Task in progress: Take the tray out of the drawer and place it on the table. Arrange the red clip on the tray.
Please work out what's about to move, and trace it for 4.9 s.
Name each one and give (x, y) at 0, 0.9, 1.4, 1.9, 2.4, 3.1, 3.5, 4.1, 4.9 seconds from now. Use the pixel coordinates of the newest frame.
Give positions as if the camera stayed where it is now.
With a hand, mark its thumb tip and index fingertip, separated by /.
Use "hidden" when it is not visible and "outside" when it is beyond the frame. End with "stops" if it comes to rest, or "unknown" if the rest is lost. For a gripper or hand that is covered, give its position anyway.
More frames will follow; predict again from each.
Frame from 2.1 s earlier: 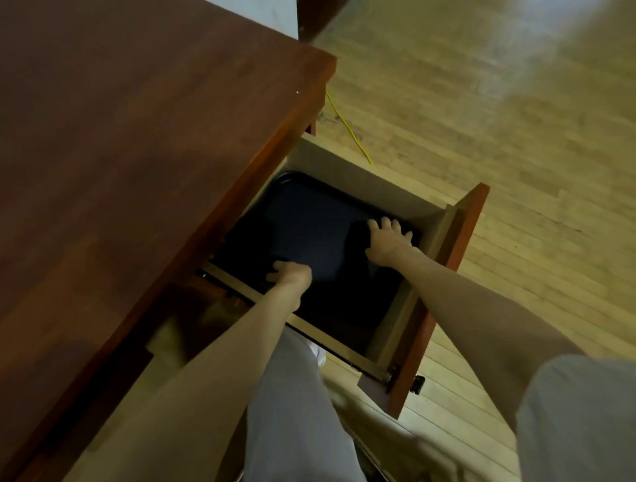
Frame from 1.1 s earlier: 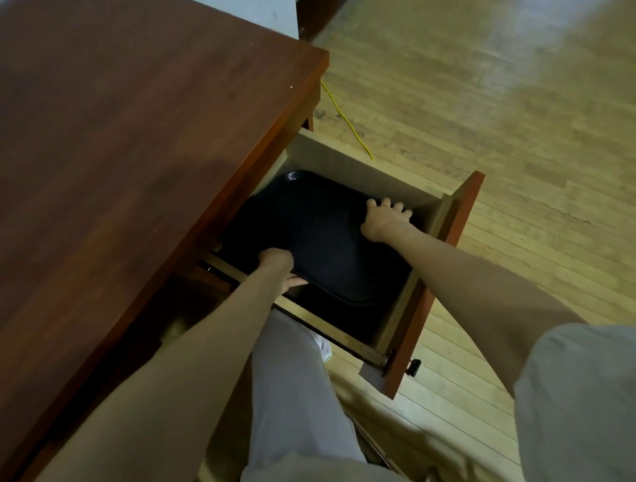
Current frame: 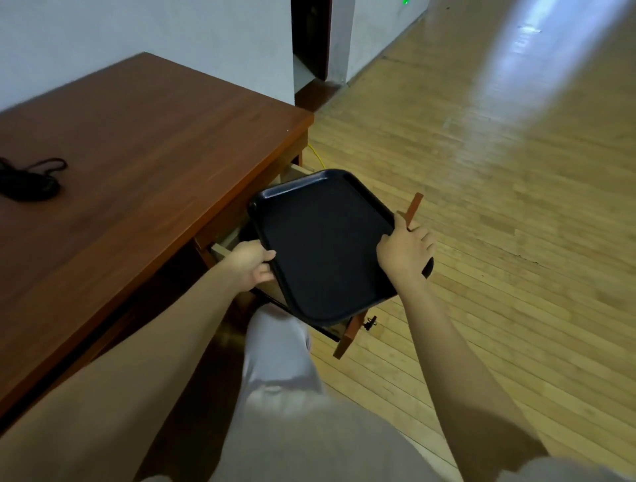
black plastic tray: (333, 245) (151, 257) outside outside outside outside stops
left hand: (273, 256)/(275, 244) (93, 307)/(72, 300) outside outside outside outside outside outside outside
right hand: (392, 238)/(400, 217) (247, 221)/(243, 196) (44, 253)/(32, 240) outside outside outside outside outside outside

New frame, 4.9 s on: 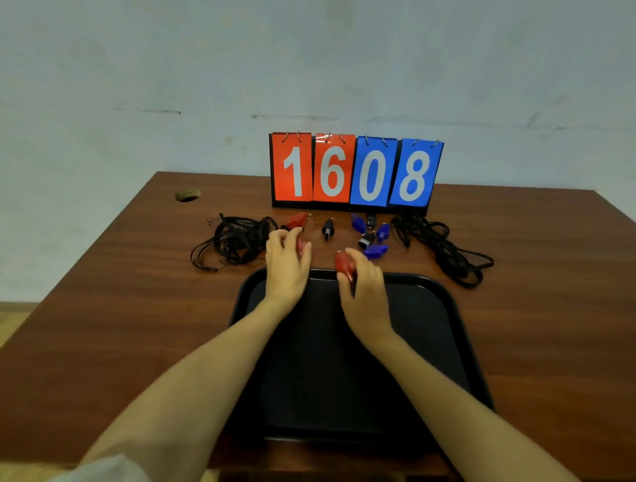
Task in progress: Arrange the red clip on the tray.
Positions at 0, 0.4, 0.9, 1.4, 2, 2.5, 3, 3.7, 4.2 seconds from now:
red whistle-shaped clip: (300, 245) (272, 285) (261, 289) stops
red whistle-shaped clip: (344, 264) (325, 281) (327, 278) (291, 281) (287, 286) (288, 288) (287, 286) (287, 292) (287, 292)
left hand: (308, 243)/(299, 228) (279, 289)/(270, 271) (270, 295)/(262, 273) (252, 304)/(259, 280) (254, 299)/(259, 273) (254, 302)/(259, 275) (256, 303)/(259, 278) (300, 234)/(302, 215) (303, 209)/(307, 201)
right hand: (340, 272)/(347, 246) (328, 292)/(327, 274) (330, 289)/(329, 276) (289, 286)/(288, 275) (282, 295)/(291, 283) (281, 300)/(295, 283) (282, 303)/(294, 286) (325, 234)/(327, 215) (327, 230)/(328, 218)

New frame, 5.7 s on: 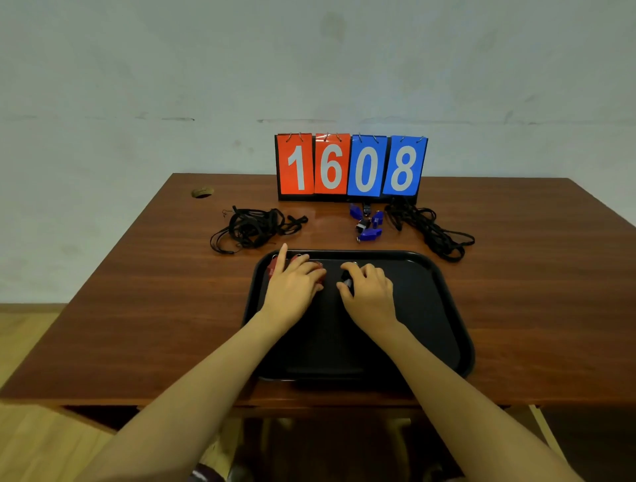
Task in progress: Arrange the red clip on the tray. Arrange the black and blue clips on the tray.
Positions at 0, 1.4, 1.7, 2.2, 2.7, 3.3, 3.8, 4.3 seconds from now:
red whistle-shaped clip: (320, 279) (314, 272) (314, 270) stops
black whistle-shaped clip: (347, 281) (331, 271) (330, 270) (330, 270) (330, 270) (330, 270) hidden hidden
black whistle-shaped clip: (363, 226) (363, 226) (363, 226) (365, 227) (362, 230) (349, 223) (354, 262) (353, 285)
blue whistle-shaped clip: (370, 235) (370, 235) (370, 235) (370, 235) (370, 232) (375, 234) (382, 235) (379, 267)
left hand: (317, 286)/(321, 269) (312, 273)/(315, 256) (323, 260)/(332, 238) (364, 225)/(369, 213) (362, 223)/(362, 220) (347, 219)/(348, 206) (348, 267)/(358, 255) (351, 298)/(350, 280)
right hand: (341, 283)/(345, 267) (325, 274)/(330, 251) (362, 248)/(367, 234) (371, 235)/(374, 219) (369, 230)/(377, 224) (379, 230)/(381, 227) (382, 233)/(384, 225) (377, 266)/(384, 260)

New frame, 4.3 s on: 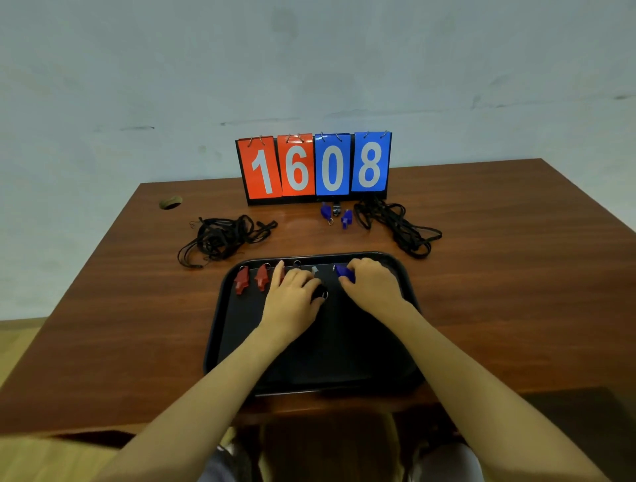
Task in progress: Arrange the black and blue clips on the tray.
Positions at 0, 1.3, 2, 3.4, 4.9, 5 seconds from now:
black whistle-shaped clip: (320, 291) (325, 289) (313, 276) (315, 276) (310, 276) (310, 276)
blue whistle-shaped clip: (344, 271) (357, 281) (333, 271) (329, 271) (336, 273) (336, 273)
blue whistle-shaped clip: (326, 212) (326, 212) (326, 212) (326, 212) (321, 225) (319, 225)
left hand: (318, 305)/(316, 287) (325, 291)/(324, 274) (310, 284)/(308, 276) (309, 296)/(310, 270) (317, 228)/(319, 214) (314, 228)/(316, 215)
right hand: (340, 273)/(349, 265) (354, 283)/(362, 275) (329, 273)/(340, 269) (326, 263)/(342, 269) (336, 227)/(339, 215) (332, 231)/(338, 218)

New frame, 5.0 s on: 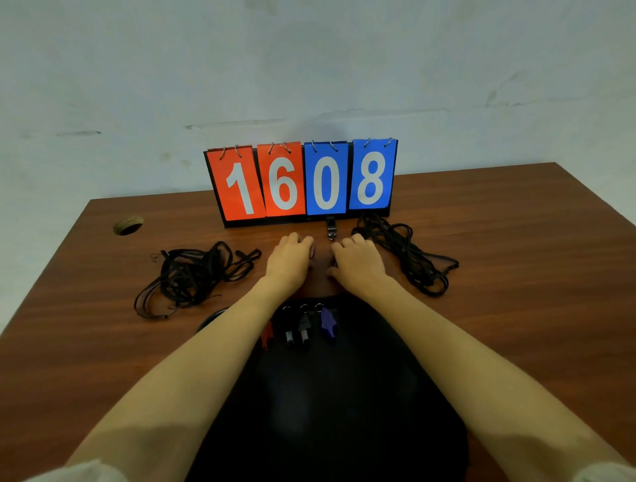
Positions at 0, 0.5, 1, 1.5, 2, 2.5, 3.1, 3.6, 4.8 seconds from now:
blue whistle-shaped clip: (312, 251) (300, 258) (299, 306) (319, 313) (334, 316) (335, 306) (331, 311) (341, 320) (373, 316)
blue whistle-shaped clip: hidden hidden (330, 315) (347, 314) (371, 315) (377, 310) (377, 312) (381, 316) (393, 317)
left hand: (306, 259)/(308, 242) (297, 266)/(297, 243) (302, 313)/(305, 288) (321, 319)/(322, 294) (335, 324)/(336, 300) (332, 315)/(343, 292) (350, 325)/(342, 309) (328, 343)/(358, 306) (377, 336)/(379, 306)
right hand: (329, 263)/(335, 245) (344, 274)/(344, 273) (318, 324)/(329, 309) (335, 322)/(346, 306) (376, 323)/(363, 298) (379, 321)/(371, 298) (378, 323)/(370, 301) (382, 325)/(373, 303) (390, 328)/(394, 305)

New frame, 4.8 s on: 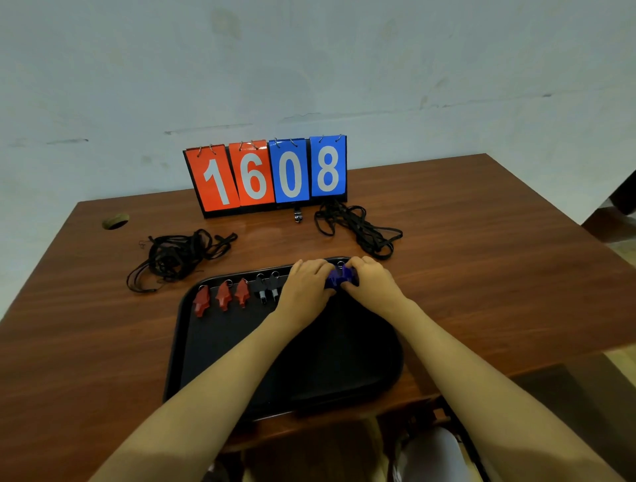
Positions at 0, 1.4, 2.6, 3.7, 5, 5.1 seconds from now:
black whistle-shaped clip: (298, 215) (298, 215) (293, 222) (278, 285) (294, 285) (293, 286)
blue whistle-shaped clip: (333, 278) (309, 281) (329, 282) hidden hidden hidden
left hand: (333, 288)/(334, 266) (312, 290)/(307, 265) (286, 224)/(284, 219) (276, 304)/(271, 289) (301, 288)/(297, 266) (299, 288)/(295, 265)
right hand: (344, 282)/(348, 265) (318, 266)/(319, 257) (303, 221)/(303, 215) (281, 274)/(294, 266) (308, 286)/(300, 266) (308, 287)/(297, 269)

